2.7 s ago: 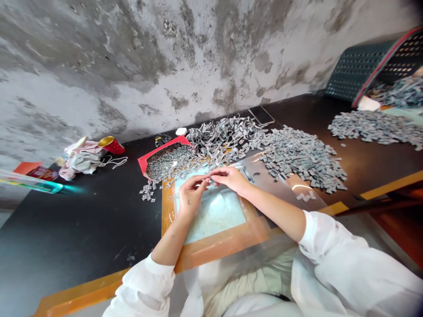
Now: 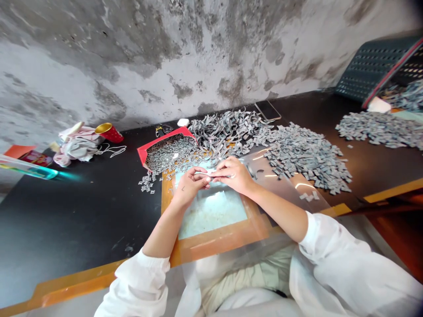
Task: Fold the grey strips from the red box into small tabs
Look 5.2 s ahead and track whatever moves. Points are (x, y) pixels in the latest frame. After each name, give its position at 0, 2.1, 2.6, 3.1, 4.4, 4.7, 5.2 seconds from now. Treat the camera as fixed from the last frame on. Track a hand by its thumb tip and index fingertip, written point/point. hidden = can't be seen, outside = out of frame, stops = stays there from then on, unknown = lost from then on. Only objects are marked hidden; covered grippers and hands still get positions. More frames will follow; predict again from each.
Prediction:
small grey strip: (210, 175) (210, 176) (211, 174) (215, 166) (213, 170) (214, 172) (215, 174)
right hand: (214, 180)/(209, 176) (214, 173)/(213, 172) (216, 171)/(215, 169) (218, 167)/(217, 164) (216, 171)/(213, 168) (216, 173)/(213, 170) (216, 173)/(214, 171)

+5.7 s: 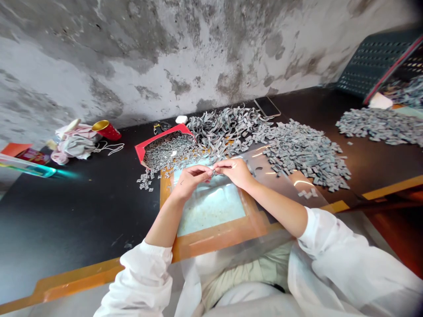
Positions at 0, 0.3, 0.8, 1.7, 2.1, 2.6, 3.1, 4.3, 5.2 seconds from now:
left hand: (212, 173)/(211, 173) (213, 175)/(212, 173) (213, 174)/(212, 173) (206, 167)/(203, 167) (212, 170)/(207, 168) (212, 170)/(207, 167) (214, 171)/(211, 171) (210, 168)/(210, 167) (209, 167)/(210, 168)

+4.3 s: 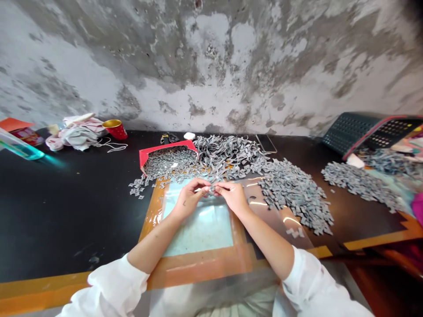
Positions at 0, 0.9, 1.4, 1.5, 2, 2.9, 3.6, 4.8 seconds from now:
small grey strip: (212, 188) (211, 188) (211, 188) (212, 188) (212, 191) (213, 190) (211, 190) (233, 181)
right hand: (215, 187)/(212, 186) (214, 189)/(212, 189) (212, 189)/(212, 189) (213, 190)/(212, 190) (214, 191)/(214, 191) (216, 188)/(216, 186) (213, 191)/(211, 191) (227, 180)/(225, 180)

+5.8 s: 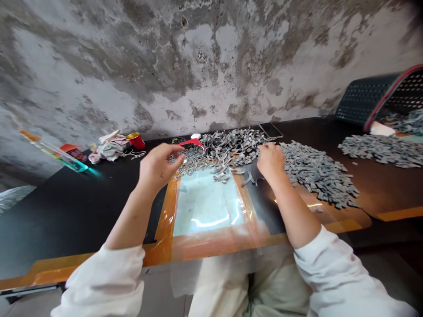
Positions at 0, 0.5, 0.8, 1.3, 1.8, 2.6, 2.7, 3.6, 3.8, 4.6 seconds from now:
small grey strip: hidden (216, 182) (214, 182) (215, 169) (212, 177) (212, 184) (212, 184) (209, 182) (208, 181) (214, 179)
left hand: (184, 164)/(185, 157) (188, 175)/(188, 172) (188, 174)/(188, 174) (195, 170)/(193, 167) (205, 179)/(202, 173) (210, 185)/(201, 183) (209, 184)/(203, 182) (207, 184)/(209, 181) (203, 180)/(204, 180) (210, 180)/(208, 181)
right hand: (256, 154)/(252, 151) (219, 183)/(218, 182) (217, 179)/(217, 180) (220, 168)/(216, 167) (215, 177)/(213, 174) (214, 185)/(218, 180) (214, 184)/(218, 179) (211, 185)/(208, 181) stops

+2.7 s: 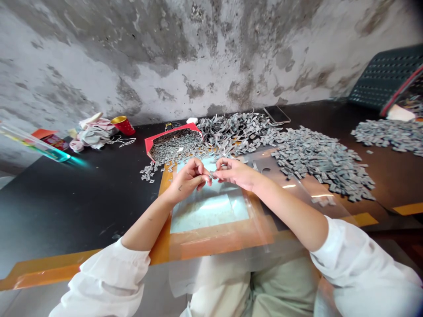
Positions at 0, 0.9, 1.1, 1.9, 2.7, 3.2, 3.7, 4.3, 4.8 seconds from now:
left hand: (209, 176)/(201, 173) (206, 175)/(209, 172) (201, 171)/(202, 171) (210, 171)/(207, 172) (211, 171)/(201, 164) (210, 173)/(211, 166) (211, 171)/(209, 171) (212, 172)/(207, 165) (205, 170)/(208, 168)
right hand: (215, 176)/(220, 170) (212, 177)/(208, 172) (212, 176)/(208, 169) (212, 173)/(208, 169) (211, 173)/(208, 158) (213, 168)/(213, 158) (214, 169)/(212, 168) stops

